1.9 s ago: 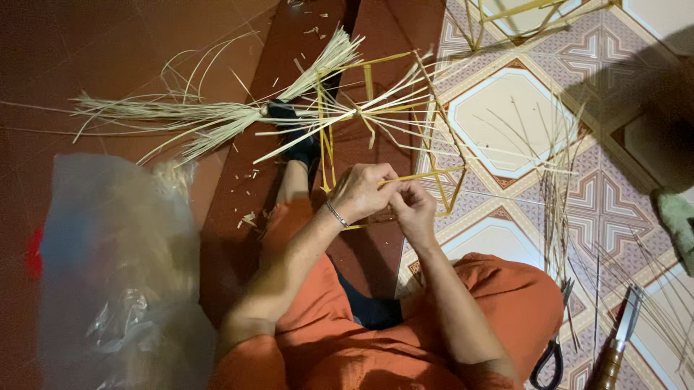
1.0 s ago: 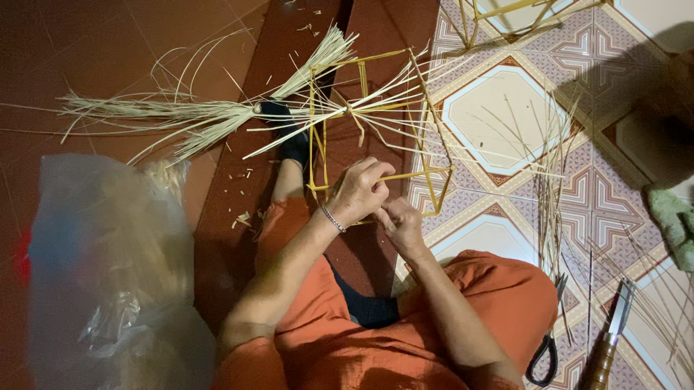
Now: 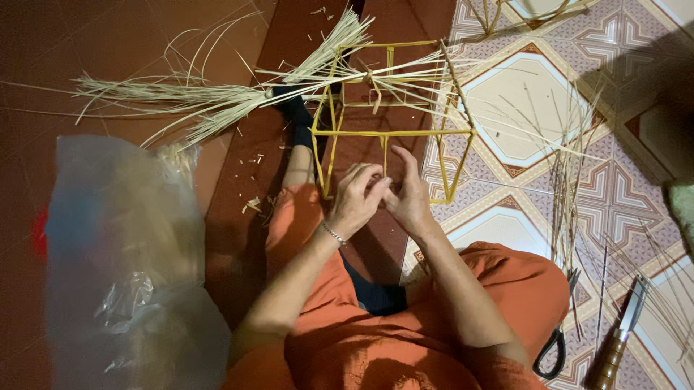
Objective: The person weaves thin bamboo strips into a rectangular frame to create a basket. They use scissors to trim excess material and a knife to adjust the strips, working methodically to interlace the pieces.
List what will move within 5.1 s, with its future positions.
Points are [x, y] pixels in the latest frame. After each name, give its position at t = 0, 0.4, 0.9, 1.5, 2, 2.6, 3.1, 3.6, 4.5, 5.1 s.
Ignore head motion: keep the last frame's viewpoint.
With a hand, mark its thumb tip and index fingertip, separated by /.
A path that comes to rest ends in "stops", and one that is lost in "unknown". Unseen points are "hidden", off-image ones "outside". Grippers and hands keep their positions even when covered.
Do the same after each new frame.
yellow wire frame with tied bamboo strips: [388, 121] [386, 118] [375, 115] [367, 117] [348, 119] [339, 119] [391, 125] [389, 126] stops
left hand: [386, 179]/[380, 172] [384, 156]/[380, 165] [378, 155]/[377, 153] [359, 159]/[365, 154] [383, 167]/[377, 154] [374, 146]/[380, 155] [350, 140]/[362, 134] [325, 144]/[342, 141] [310, 133]/[327, 131] [313, 134]/[328, 130]
right hand: [381, 181]/[398, 147] [422, 197]/[423, 194] [423, 187]/[414, 188] [430, 178]/[432, 183] [391, 187]/[391, 192] [370, 207]/[369, 201] [438, 152]/[436, 144] [431, 121]/[433, 121] [404, 164]/[404, 162] [405, 168]/[413, 181]

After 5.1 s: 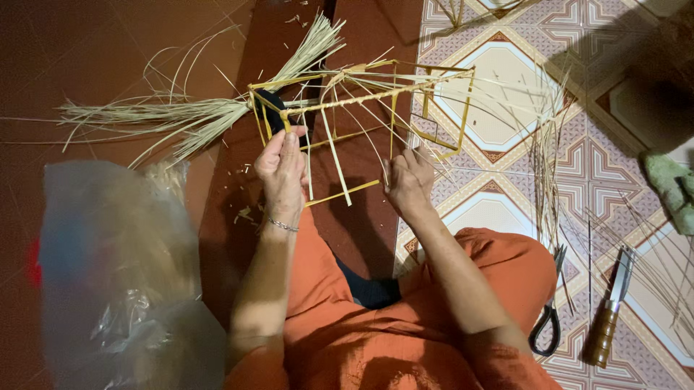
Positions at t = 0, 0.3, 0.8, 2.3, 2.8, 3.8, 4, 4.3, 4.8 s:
yellow wire frame with tied bamboo strips: [363, 125] [360, 122] [378, 122] [385, 131] [377, 136] [370, 146] [365, 148] [359, 150] [361, 138]
left hand: [291, 135]/[306, 131] [289, 132]/[302, 127] [288, 134]/[288, 135] [381, 189]/[371, 191] [370, 190]/[361, 202] [376, 207]/[366, 213] [375, 210]/[363, 213] [368, 209]/[353, 209] [363, 194]/[354, 199]
right hand: [387, 163]/[396, 174] [380, 167]/[395, 162] [380, 176]/[394, 182] [389, 182]/[390, 161] [485, 165]/[486, 156] [451, 205]/[446, 207] [437, 215]/[438, 214] [428, 219]/[431, 222] [440, 198]/[443, 201]

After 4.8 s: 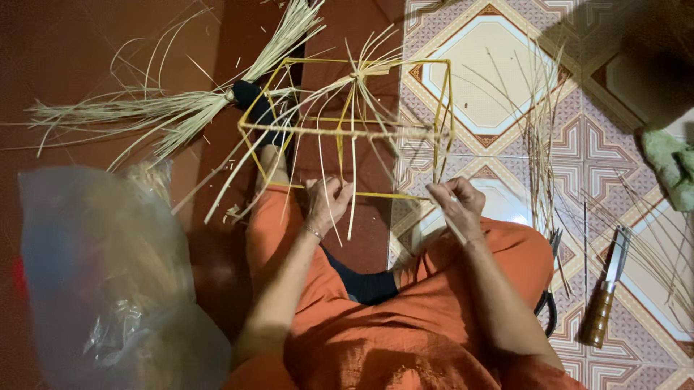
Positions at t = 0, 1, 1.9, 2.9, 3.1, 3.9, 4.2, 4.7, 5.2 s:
yellow wire frame with tied bamboo strips: [349, 128] [345, 138] [453, 88] outside outside outside outside stops
left hand: [355, 186]/[346, 192] [341, 198]/[337, 198] [401, 170]/[401, 141] [377, 220]/[384, 210] [375, 223]/[381, 214] [371, 225]/[375, 213] [379, 222]/[384, 212] [351, 200]/[353, 192] [360, 207]/[361, 199]
right hand: [434, 186]/[437, 189] [425, 190]/[432, 176] [549, 193]/[517, 200] unknown

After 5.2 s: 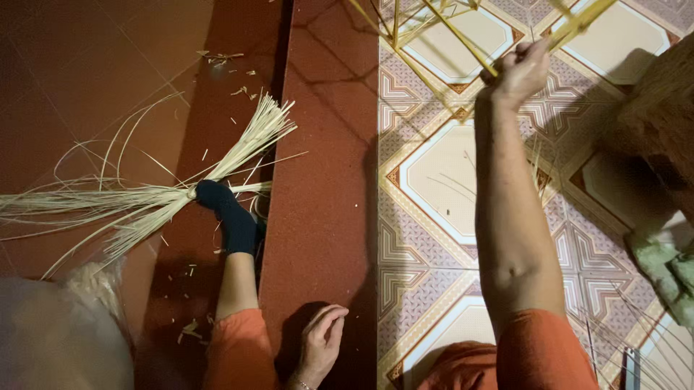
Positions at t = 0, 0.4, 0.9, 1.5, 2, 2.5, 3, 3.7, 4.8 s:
large bare yellow wire frame: [499, 16] [405, 75] [354, 272] [355, 239] [372, 307] [376, 326] [375, 321] [374, 298] outside
left hand: [340, 319]/[342, 309] [287, 296]/[277, 281] [193, 290]/[212, 283] [202, 298]/[209, 308] [199, 313]/[211, 327] [203, 319]/[212, 335] [200, 317]/[211, 333] [223, 295]/[234, 300] [530, 183]/[527, 183]
right hand: [552, 38]/[521, 46] [589, 107]/[563, 131] [523, 282]/[505, 296] [529, 298]/[552, 284] [527, 248]/[534, 264] [563, 204]/[565, 222] [542, 193]/[544, 207] [584, 190]/[568, 212] [573, 198]/[553, 223]

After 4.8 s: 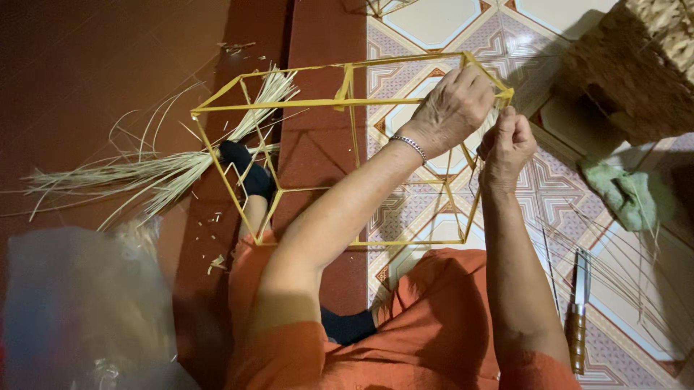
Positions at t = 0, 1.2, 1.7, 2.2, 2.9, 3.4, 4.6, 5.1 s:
large bare yellow wire frame: [352, 152] [344, 150] [350, 151] [367, 148] [382, 137] [374, 140] [368, 128] [370, 129]
left hand: [476, 100]/[473, 100] [389, 102]/[385, 114] [381, 102]/[359, 104] [335, 102]/[330, 111] [356, 86]/[357, 83] [299, 105]/[293, 112] [224, 131]/[218, 122] [220, 137]/[227, 143]
right hand: [511, 111]/[501, 136] [503, 106]/[495, 133] [508, 104]/[499, 130] [526, 102]/[518, 132] [514, 103]/[516, 128] [539, 103]/[527, 129] [510, 127]/[494, 126] [514, 145]/[501, 142]

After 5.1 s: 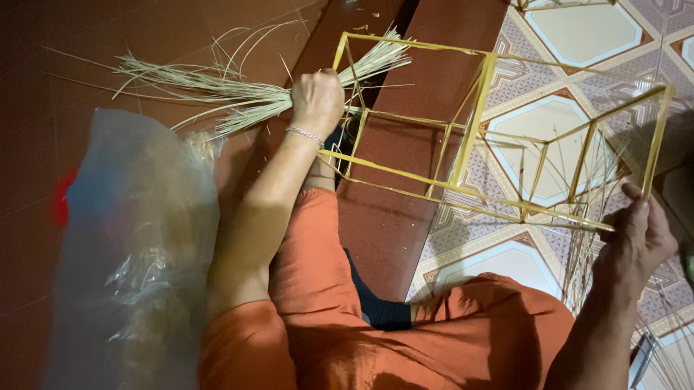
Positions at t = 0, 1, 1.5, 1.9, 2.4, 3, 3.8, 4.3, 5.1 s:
large bare yellow wire frame: [483, 130] [467, 143] [461, 150] [461, 146] [455, 150] [454, 145] [454, 148] [450, 147] [448, 149]
left hand: [323, 83]/[327, 91] [320, 154]/[327, 154] [321, 201]/[311, 189] [442, 227]/[443, 220] [447, 218]/[445, 214] [446, 212]/[445, 193] [443, 192]/[434, 198] [442, 186]/[436, 185] [443, 190]/[435, 193]
right hand: [640, 204]/[622, 194] [556, 239]/[559, 236] [457, 239]/[460, 237] [464, 221]/[468, 219] [498, 232]/[509, 235] [541, 248]/[557, 244] [436, 204]/[444, 211] [558, 209]/[569, 210] [580, 185]/[576, 200]

